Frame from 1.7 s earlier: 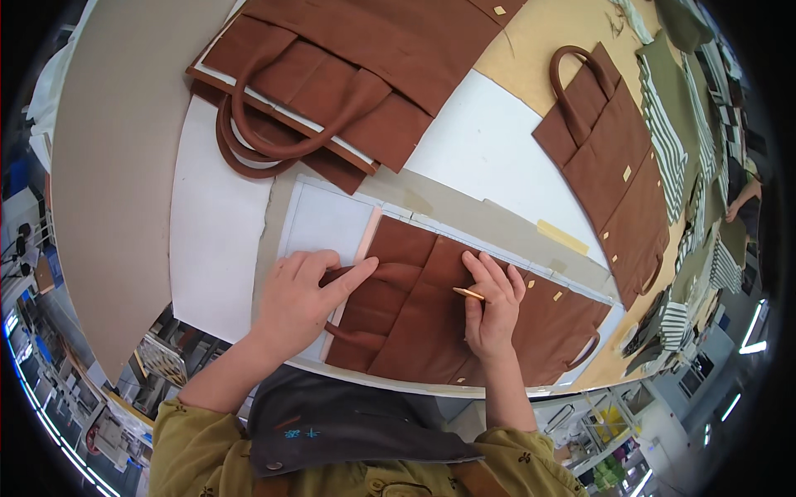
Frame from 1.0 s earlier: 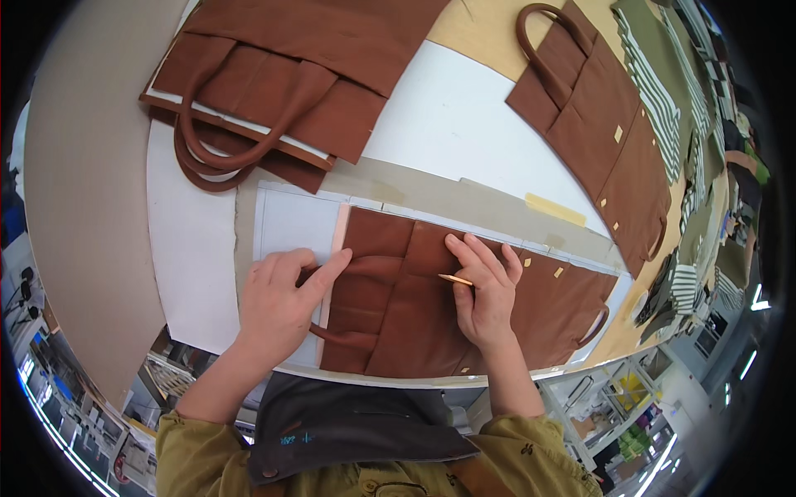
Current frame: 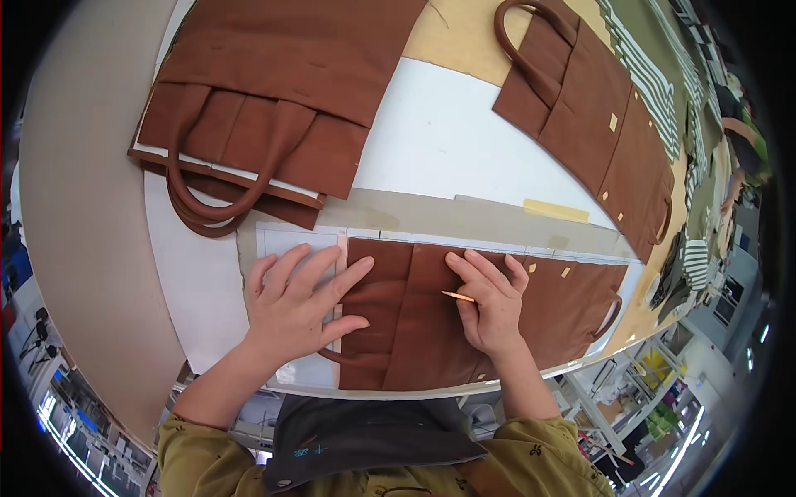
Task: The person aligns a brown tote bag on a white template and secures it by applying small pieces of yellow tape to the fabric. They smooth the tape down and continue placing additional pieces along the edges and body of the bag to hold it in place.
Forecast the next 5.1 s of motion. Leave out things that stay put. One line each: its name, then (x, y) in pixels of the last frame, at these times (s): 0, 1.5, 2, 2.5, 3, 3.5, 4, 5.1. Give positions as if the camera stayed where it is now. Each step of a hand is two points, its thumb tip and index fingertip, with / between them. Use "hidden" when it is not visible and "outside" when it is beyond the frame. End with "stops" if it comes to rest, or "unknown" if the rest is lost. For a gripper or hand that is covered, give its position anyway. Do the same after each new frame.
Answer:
yellow-orange tailor's chalk: (459, 296) (461, 294) (462, 292) (464, 288) (403, 248) (397, 246) (394, 244) (430, 254)
left hand: (367, 317)/(359, 266) (349, 308)/(357, 268) stops
right hand: (453, 290)/(460, 296) (458, 287)/(464, 291) (460, 284)/(466, 289) (464, 282)/(468, 288) (394, 256)/(409, 231) (391, 253)/(406, 229) (390, 250)/(401, 225) (416, 266)/(441, 239)

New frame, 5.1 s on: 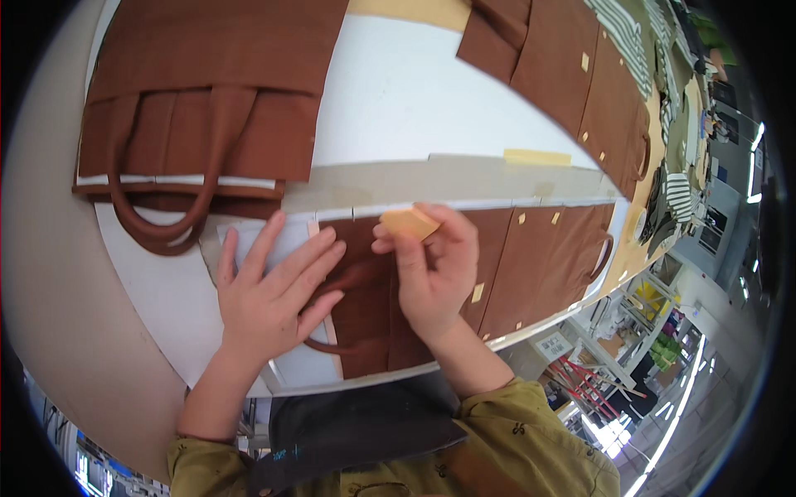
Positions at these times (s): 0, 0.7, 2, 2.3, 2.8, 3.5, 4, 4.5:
yellow-orange tailor's chalk: (409, 224) (441, 294) (398, 362) (418, 371) (408, 364) stops
brown tote bag panel with handles: (524, 270) (524, 270) (519, 274) (517, 277) (516, 276) (516, 280) stops
left hand: (331, 290)/(334, 248) (310, 312)/(322, 282) (325, 371)/(343, 357) (334, 377)/(357, 360) (332, 382)/(354, 356) (333, 386)/(348, 358) (335, 394)/(347, 372) (336, 389)/(345, 368)
right hand: (396, 241)/(418, 206) (434, 302)/(440, 289) (396, 360)/(399, 361) (408, 368)/(413, 370) (401, 359)/(409, 363) stops

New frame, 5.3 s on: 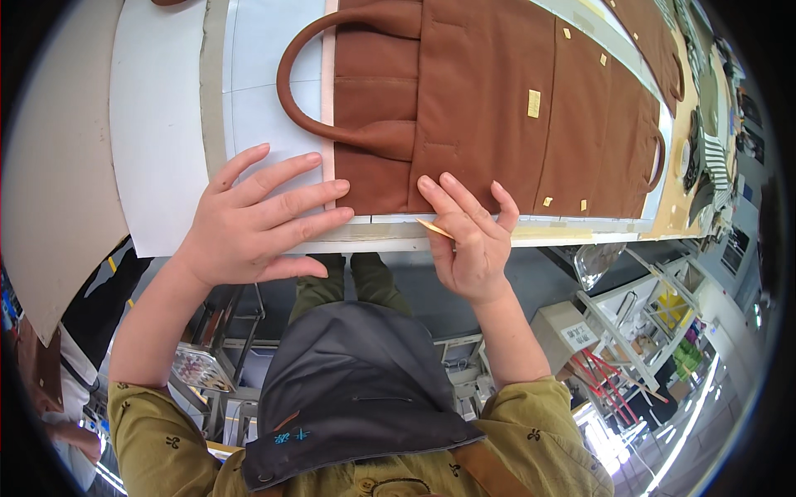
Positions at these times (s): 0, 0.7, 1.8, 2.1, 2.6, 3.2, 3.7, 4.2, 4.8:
yellow-orange tailor's chalk: (437, 230) (398, 225) (389, 224) (388, 226) (396, 225) (569, 187) (615, 85) (613, 104) (609, 104)
right hand: (429, 219)/(444, 224) (385, 231)/(404, 208) (381, 227)/(395, 205) (382, 229)/(397, 208) (379, 232)/(399, 209) (560, 194)/(575, 172) (610, 86)/(612, 66) (606, 104)/(611, 89) (602, 105)/(612, 96)

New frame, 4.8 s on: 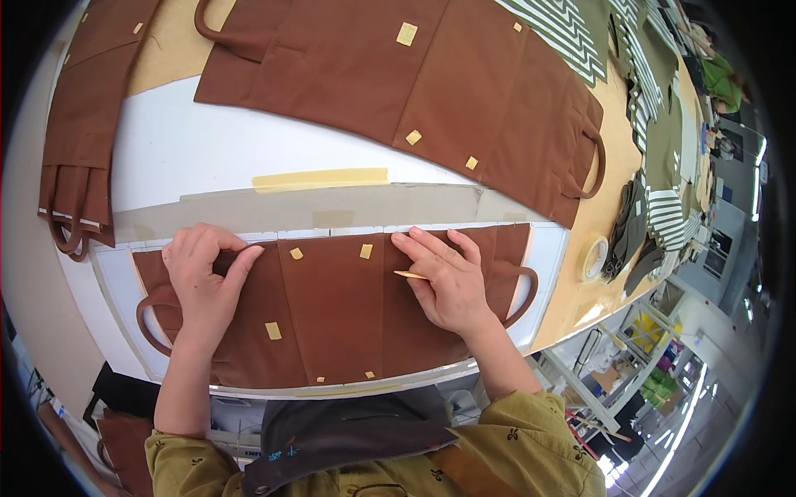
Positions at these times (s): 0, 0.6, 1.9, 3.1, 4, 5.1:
yellow-orange tailor's chalk: (412, 275) (410, 275) (411, 275) (359, 241) (350, 244) (386, 259)
left hand: (251, 251)/(235, 254) (255, 252)/(237, 253) (252, 253)/(239, 248) (296, 304)/(310, 278) unknown
right hand: (409, 272)/(413, 269) (410, 271)/(418, 273) (411, 270)/(417, 270) (352, 247)/(362, 230) (346, 248)/(355, 228) (375, 274)/(392, 247)

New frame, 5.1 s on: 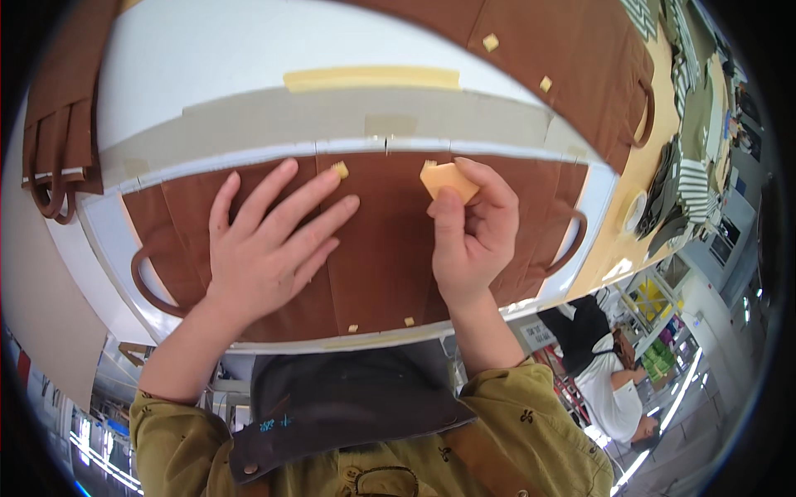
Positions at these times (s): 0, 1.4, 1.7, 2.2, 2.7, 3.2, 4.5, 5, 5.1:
yellow-orange tailor's chalk: (448, 181) (449, 307) (448, 318) stops
left hand: (320, 235)/(343, 202) (318, 322)/(328, 310) (312, 332)/(330, 315) (314, 335)/(331, 316) (315, 336)/(331, 319) (312, 336)/(326, 322) stops
right hand: (433, 199)/(456, 167) (443, 304)/(447, 302) (441, 315)/(446, 316) stops

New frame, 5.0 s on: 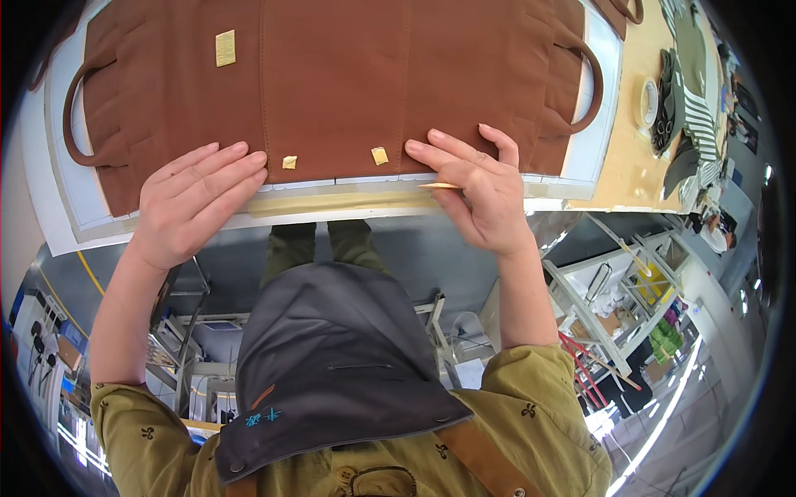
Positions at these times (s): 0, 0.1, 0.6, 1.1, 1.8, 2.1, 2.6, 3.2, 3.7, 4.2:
yellow-orange tailor's chalk: (442, 185) (441, 185) (446, 185) (451, 186) (447, 177) (448, 175) (445, 176) (443, 180) (468, 168) (549, 190)
left hand: (235, 196)/(254, 171) (235, 197)/(254, 171) (237, 198)/(257, 173) (260, 205)/(276, 172) (248, 188)/(275, 154) (246, 185)/(270, 160) (231, 189)/(259, 169) (230, 188)/(259, 172) (231, 191)/(261, 174) (222, 195)/(251, 180)
right hand: (435, 184)/(440, 183) (435, 184)/(440, 182) (439, 181)/(447, 181) (441, 183)/(446, 180) (438, 178)/(453, 180) (438, 177)/(451, 177) (440, 178)/(448, 175) (437, 179)/(448, 178) (464, 179)/(454, 167) (545, 187)/(540, 181)

